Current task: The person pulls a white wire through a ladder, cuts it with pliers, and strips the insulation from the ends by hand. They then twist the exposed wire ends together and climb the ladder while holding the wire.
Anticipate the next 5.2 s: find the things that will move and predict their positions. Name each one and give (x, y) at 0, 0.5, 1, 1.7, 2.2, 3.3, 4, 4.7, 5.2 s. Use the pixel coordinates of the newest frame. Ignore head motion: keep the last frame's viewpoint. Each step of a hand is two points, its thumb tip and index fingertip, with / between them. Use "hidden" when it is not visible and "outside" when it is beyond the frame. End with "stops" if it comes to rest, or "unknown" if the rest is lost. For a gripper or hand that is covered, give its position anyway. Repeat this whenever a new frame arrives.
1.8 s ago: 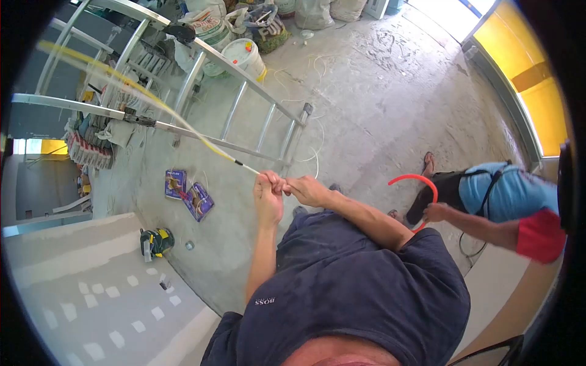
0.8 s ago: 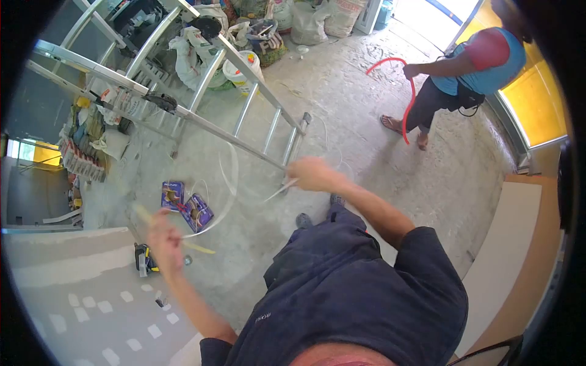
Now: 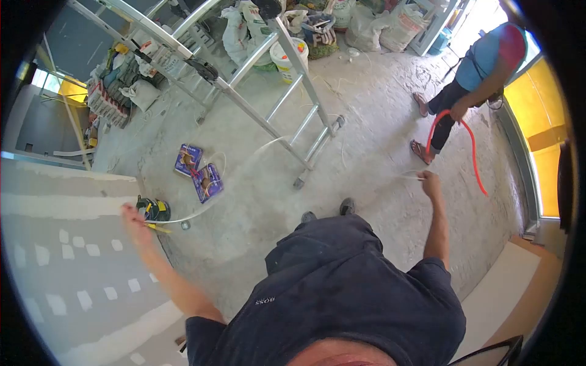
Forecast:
white electrical wire: (256, 154) (308, 257) (263, 165) (220, 192) (203, 214) (268, 260) (213, 300) (145, 277) (89, 171)
yellow and white wires taped together: (101, 188) (50, 230) (168, 116) (95, 194) (68, 199) (122, 213) (81, 207) hidden hidden
left hand: (124, 208)/(128, 205) (65, 225)/(66, 223) (192, 165)/(195, 156) (121, 225)/(121, 225) (85, 227)/(86, 227) (172, 292)/(178, 290) (101, 262)/(100, 255) (100, 226)/(95, 216) (74, 184)/(79, 184)
right hand: (419, 174)/(421, 177) (535, 201)/(531, 199) (295, 156)/(301, 155) (366, 168)/(376, 172) (451, 185)/(454, 188) (364, 242)/(360, 235) (359, 319)/(366, 313) (118, 238)/(124, 232) (112, 178)/(118, 180)

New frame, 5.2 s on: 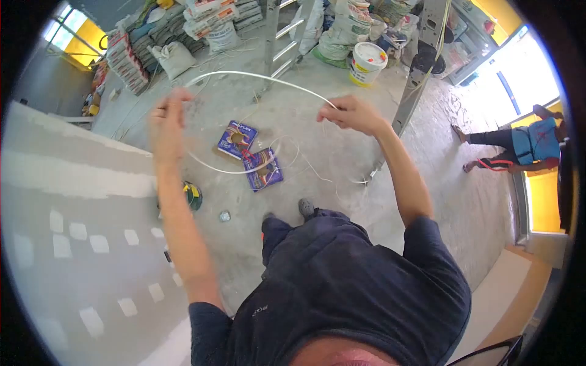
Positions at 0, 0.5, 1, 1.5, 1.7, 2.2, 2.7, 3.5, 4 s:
white electrical wire: (256, 76) (254, 114) (314, 206) (357, 221) (383, 223) (386, 220) (372, 203) (449, 224) (465, 208)
left hand: (179, 92)/(190, 99) (78, 97)/(84, 98) (181, 162)/(181, 156) (357, 227)/(351, 234) (383, 222)/(378, 230) (384, 221)/(381, 225) (330, 201)/(334, 191) (454, 197)/(447, 201) (463, 185)/(461, 192)
right hand: (322, 113)/(322, 121) (380, 162)/(379, 162) (368, 195)/(368, 195) (304, 216)/(301, 213) (321, 224)/(320, 219) (430, 248)/(427, 237) (429, 229)/(422, 222) (418, 265)/(407, 260) (433, 254)/(422, 257)

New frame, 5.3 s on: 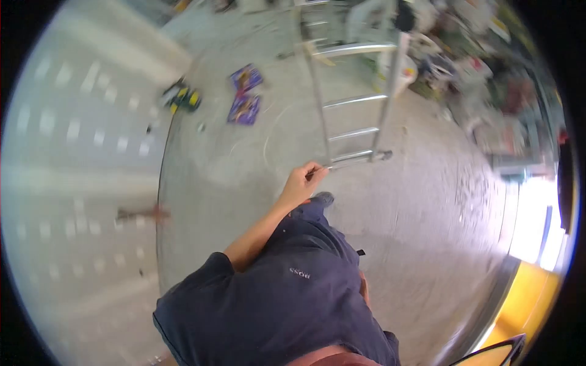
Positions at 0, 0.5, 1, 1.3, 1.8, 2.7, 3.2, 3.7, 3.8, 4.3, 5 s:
white electrical wire: (307, 174) (240, 189) (218, 150) (224, 160) (229, 153) (221, 112) (222, 116) (212, 120) (210, 125) (292, 199) (467, 160)
red-handled pliers: (241, 90) (241, 90) (241, 90) (241, 90) (241, 90) (240, 90) (240, 89) (219, 124) (218, 138) (305, 221) (450, 235)
left hand: (322, 173)/(321, 174) (206, 150)/(211, 162) (198, 124)/(204, 125) (207, 140)/(212, 138) (209, 132)/(214, 132) (212, 114)/(213, 116) (214, 108)/(217, 110) (210, 100)/(212, 103) (212, 102)/(215, 105) (312, 181)/(309, 182) (488, 172)/(485, 178)
right hand: (349, 269)/(346, 273) (315, 172)/(319, 168) (259, 139)/(264, 137) (249, 126)/(255, 125) (234, 115)/(239, 114) (235, 91)/(236, 89) (237, 86)/(241, 83) (217, 111)/(210, 120) (213, 132)/(206, 132) (289, 232)/(294, 228) (459, 225)/(455, 227)

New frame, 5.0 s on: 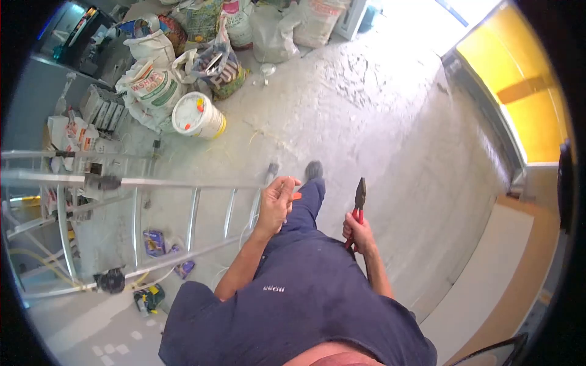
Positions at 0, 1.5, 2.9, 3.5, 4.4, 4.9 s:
white electrical wire: (247, 231) (292, 27) (260, 30) outside outside (228, 4)
red-handled pliers: (358, 212) (270, 23) outside outside outside (284, 26)
left hand: (289, 176)/(297, 182) (280, 30)/(284, 32) (238, 33)/(244, 33) outside outside (190, 3)/(192, 4)
right hand: (348, 214)/(348, 218) (267, 35)/(268, 34) outside (295, 3)/outside (286, 1)/(285, 8) (285, 42)/(288, 49)

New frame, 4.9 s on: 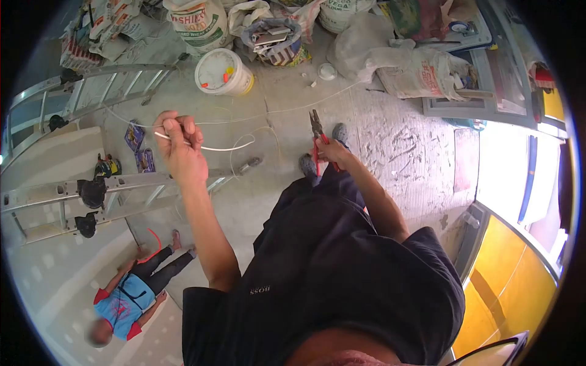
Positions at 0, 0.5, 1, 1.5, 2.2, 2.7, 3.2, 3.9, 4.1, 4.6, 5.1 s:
white electrical wire: (223, 149) (229, 183) (235, 181) (234, 168) (231, 161) (234, 164) (230, 169) (182, 258) (174, 264) (145, 272) (146, 270)
red-handled pliers: (320, 139) (315, 134) (343, 127) (360, 102) (364, 96) (366, 93) (374, 106) (312, 117) (196, 140) (68, 185) (60, 178)
thin metal pull wire: (275, 112) (275, 112) (275, 112) (304, 109) (312, 104) (312, 104) hidden hidden hidden hidden hidden
left hand: (168, 120)/(175, 113) (180, 159)/(185, 152) (172, 163)/(177, 155) (170, 156)/(175, 148) (169, 151)/(173, 145) (174, 153)/(176, 147) (186, 160)/(185, 158) (160, 270)/(163, 262) (154, 278)/(156, 269) (135, 269)/(138, 263) (136, 265)/(139, 260)
right hand: (316, 139)/(313, 146) (311, 135)/(308, 135) (339, 126)/(337, 128) (357, 101)/(355, 102) (360, 94)/(359, 96) (363, 93)/(364, 94) (363, 115)/(371, 111) (309, 126)/(317, 124) (208, 155)/(199, 143) (76, 194)/(64, 185) (64, 180)/(56, 181)

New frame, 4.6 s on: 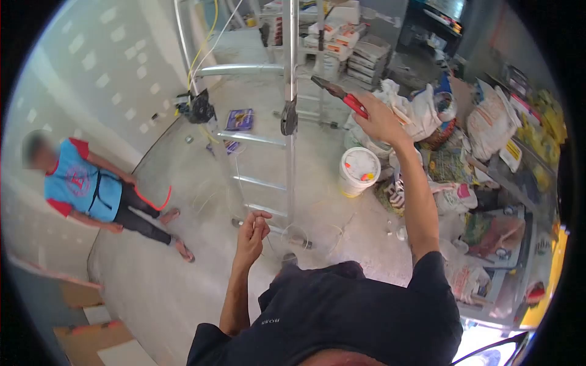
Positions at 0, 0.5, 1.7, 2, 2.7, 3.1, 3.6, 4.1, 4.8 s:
white electrical wire: (267, 233) (266, 232) (318, 207) (314, 200) (312, 235) (348, 243) (374, 243) (352, 233) (355, 241)
red-handled pliers: (346, 98) (324, 76) (329, 88) stops
thin metal pull wire: hidden hidden (319, 164) (338, 198) (351, 215) (374, 211) (381, 209) (372, 207) (380, 218)
left hand: (261, 218)/(268, 218) (263, 216)/(272, 216) (324, 203)/(327, 203) (321, 207)/(319, 193) (345, 206)/(345, 193) (381, 215)/(376, 207) (390, 217)/(389, 211) (374, 213)/(378, 209) (385, 226)/(383, 223)
right hand: (357, 117)/(354, 95) (335, 86)/(323, 71) (322, 159)/(316, 152) (347, 169)/(341, 157) (355, 211)/(356, 202) (386, 219)/(385, 216) (399, 216)/(399, 215) (385, 212)/(384, 209) (397, 218)/(395, 218)

